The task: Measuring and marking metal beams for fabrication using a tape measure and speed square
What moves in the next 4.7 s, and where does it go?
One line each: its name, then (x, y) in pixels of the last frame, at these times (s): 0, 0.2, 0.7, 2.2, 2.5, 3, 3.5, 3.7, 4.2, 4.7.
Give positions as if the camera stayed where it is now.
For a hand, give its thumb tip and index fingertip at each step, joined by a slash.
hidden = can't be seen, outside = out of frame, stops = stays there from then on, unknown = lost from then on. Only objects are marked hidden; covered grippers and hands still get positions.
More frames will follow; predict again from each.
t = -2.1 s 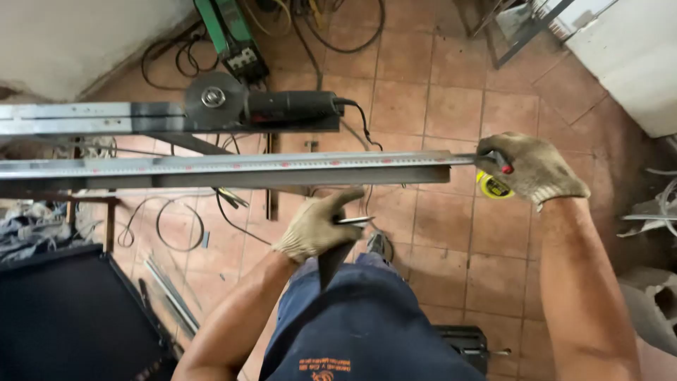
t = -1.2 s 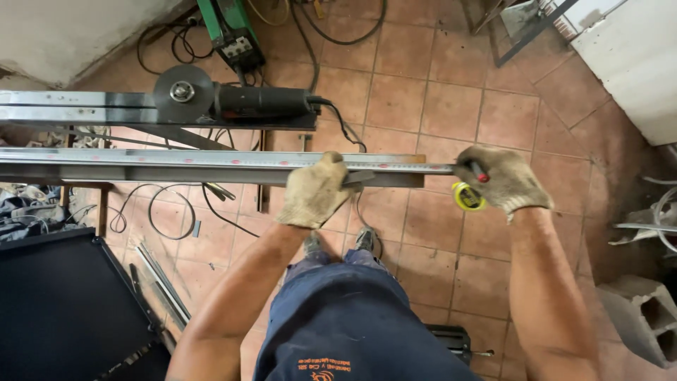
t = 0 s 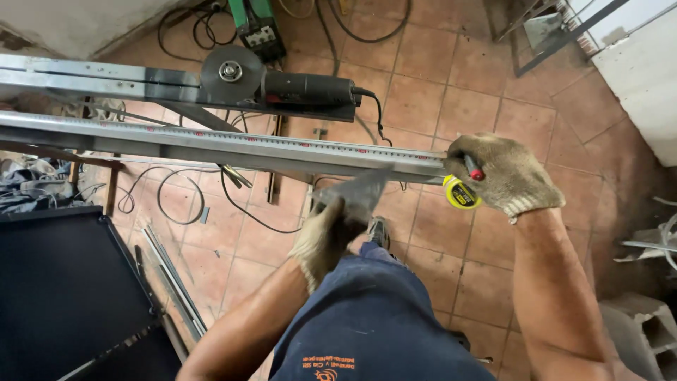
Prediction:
yellow tape measure: (459, 180) (450, 190) (440, 192) (446, 190) (447, 188) (447, 188) (449, 185) stops
metal speed square: (358, 195) (364, 170) (377, 155) (385, 138) (387, 138) (382, 139) (383, 140) (384, 139) stops
red-capped metal scriber: (472, 166) (459, 176) (447, 179) (452, 174) stops
left hand: (345, 193)/(341, 191) (350, 172)/(347, 172) (366, 168)/(371, 185) (386, 180)/(396, 110) (401, 173)/(401, 110) (389, 165)/(392, 117) (388, 176)/(395, 117) (390, 171)/(396, 119) (392, 176)/(398, 123) (395, 177)/(398, 123)
right hand: (450, 163)/(452, 156) (440, 171)/(442, 162) (433, 175)/(435, 168) (435, 172)/(429, 165) (436, 169)/(431, 165) (447, 173)/(443, 178) (446, 173)/(449, 181) (445, 171)/(449, 182) (452, 170)/(450, 183) (454, 174)/(453, 185)

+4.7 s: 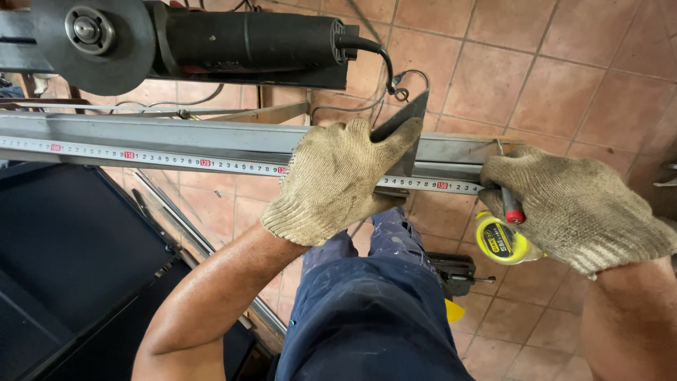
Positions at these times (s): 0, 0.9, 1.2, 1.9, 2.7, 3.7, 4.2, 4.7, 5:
yellow tape measure: (500, 226) (501, 227) (501, 227) (501, 227) (498, 213) (421, 227) (414, 218) (413, 233) (391, 213)
red-capped metal scriber: (509, 198) (509, 198) (510, 197) (508, 196) (521, 199) (476, 234) (454, 241) (447, 255) (458, 285)
left hand: (409, 196)/(420, 115) (411, 199)/(423, 115) (408, 199)/(424, 110) (411, 199)/(423, 111) (399, 197)/(423, 105) (388, 179)/(423, 123) (387, 149)/(405, 116) (395, 186)/(420, 127) (368, 175)/(413, 123)
right hand: (507, 203)/(503, 219) (517, 201)/(507, 222) (513, 201)/(508, 222) (503, 200)/(505, 216) (502, 184)/(490, 185) (449, 228)/(456, 201) (424, 234)/(448, 200) (417, 248)/(429, 242) (421, 250)/(433, 250)

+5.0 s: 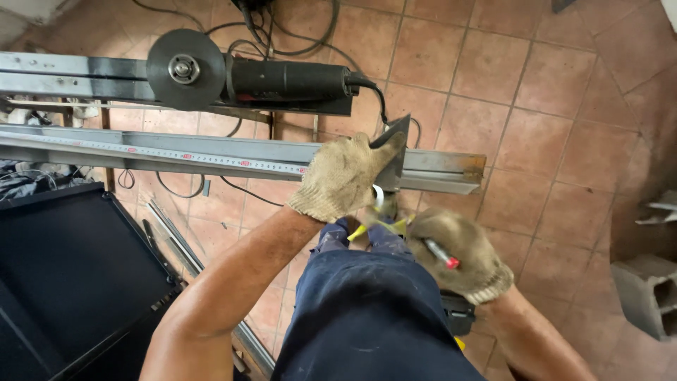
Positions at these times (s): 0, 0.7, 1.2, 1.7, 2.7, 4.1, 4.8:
yellow tape measure: (386, 208) (380, 212) (380, 216) (380, 217) (385, 234) (242, 267) (104, 112)
metal speed square: (390, 153) (393, 150) (390, 153) (391, 155) (387, 170) (143, 256) outside
red-capped metal scriber: (436, 250) (437, 226) (449, 235) (432, 250) (413, 238) (222, 252) (73, 70)
left hand: (368, 181)/(401, 139) (375, 180)/(413, 135) (373, 183)/(407, 138) (373, 180)/(409, 138) (371, 223)/(399, 151) (152, 285)/(143, 259) outside
right hand: (408, 226)/(417, 223) (416, 219)/(422, 212) (422, 223)/(426, 210) (416, 223)/(416, 212) (368, 243)/(381, 229) (219, 274)/(205, 257) (61, 95)/(68, 71)

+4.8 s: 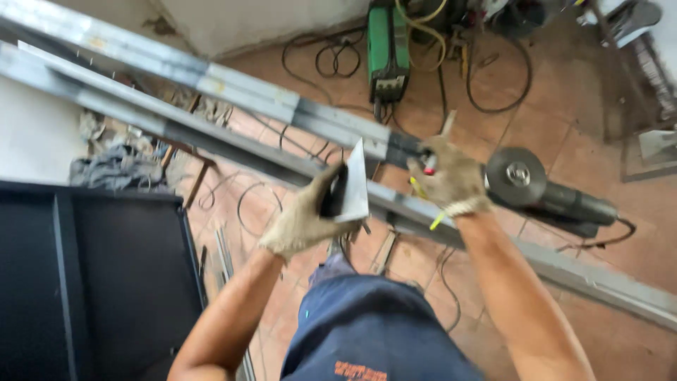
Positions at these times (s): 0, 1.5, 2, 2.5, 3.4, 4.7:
yellow tape measure: (425, 182) (422, 154) stops
metal speed square: (351, 190) (649, 312) (601, 307) (615, 309) (606, 313) (611, 315)
red-capped metal scriber: (437, 150) outside outside outside (676, 355) (671, 354)
left hand: (362, 226)/(346, 161) (656, 300)/(652, 288) (605, 300)/(599, 285) (630, 296)/(617, 290) (614, 303)/(617, 293) (625, 302)/(618, 294)
right hand: (411, 162)/(423, 148) outside outside outside (658, 342)/outside (666, 353)/(675, 342)

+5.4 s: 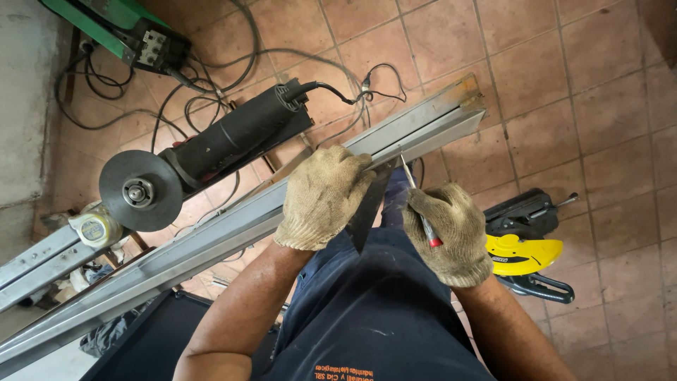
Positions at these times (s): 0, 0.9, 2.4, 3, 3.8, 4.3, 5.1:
right hand: (411, 210)/(419, 191) (403, 205)/(413, 194) (398, 216)/(409, 194) (401, 219)/(422, 199) (401, 205)/(410, 197) (414, 211)/(421, 200) (410, 202)/(428, 184)

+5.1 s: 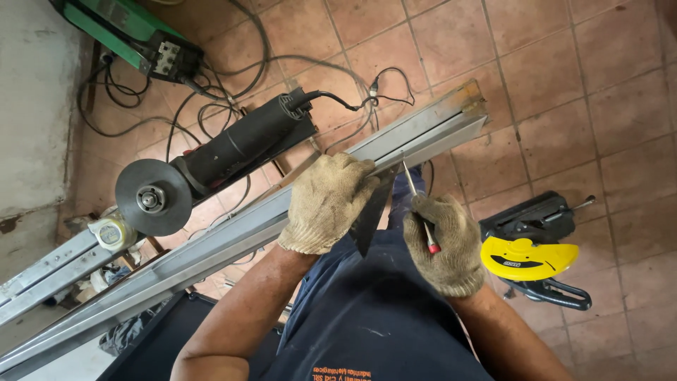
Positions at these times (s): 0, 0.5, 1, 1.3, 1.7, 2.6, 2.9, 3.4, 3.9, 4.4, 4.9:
metal speed square: (371, 206) (369, 206) (337, 212) (329, 226) (344, 231) (336, 215) (360, 240) (348, 191) (363, 187) (371, 187) (374, 183)
red-capped metal scriber: (421, 211) (480, 210) (448, 130) (443, 124) (444, 123) (434, 116) (434, 113) (431, 110) (429, 112) (436, 118) (440, 108)
long grey metal beam: (250, 230) (250, 230) (239, 238) (248, 234) (250, 233) (246, 238) (245, 235) (244, 234) (245, 235) (260, 226) (268, 220)
left hand: (377, 184)/(364, 178) (371, 181)/(363, 180) (315, 190)/(314, 170) (303, 220)/(297, 209) (308, 223)/(303, 213) (322, 233)/(295, 222) (317, 232)/(296, 219) (308, 190)/(306, 191) (326, 200)/(310, 190) (359, 181)/(352, 168) (361, 174)/(352, 165)
right hand: (413, 207)/(432, 189) (458, 215)/(463, 197) (429, 157)/(425, 139) (430, 154)/(424, 139) (429, 158)/(428, 143) (426, 152)/(420, 133) (429, 149)/(418, 128) (429, 160)/(414, 127) (431, 162)/(416, 129) (419, 158)/(419, 137) (428, 154)/(421, 128)

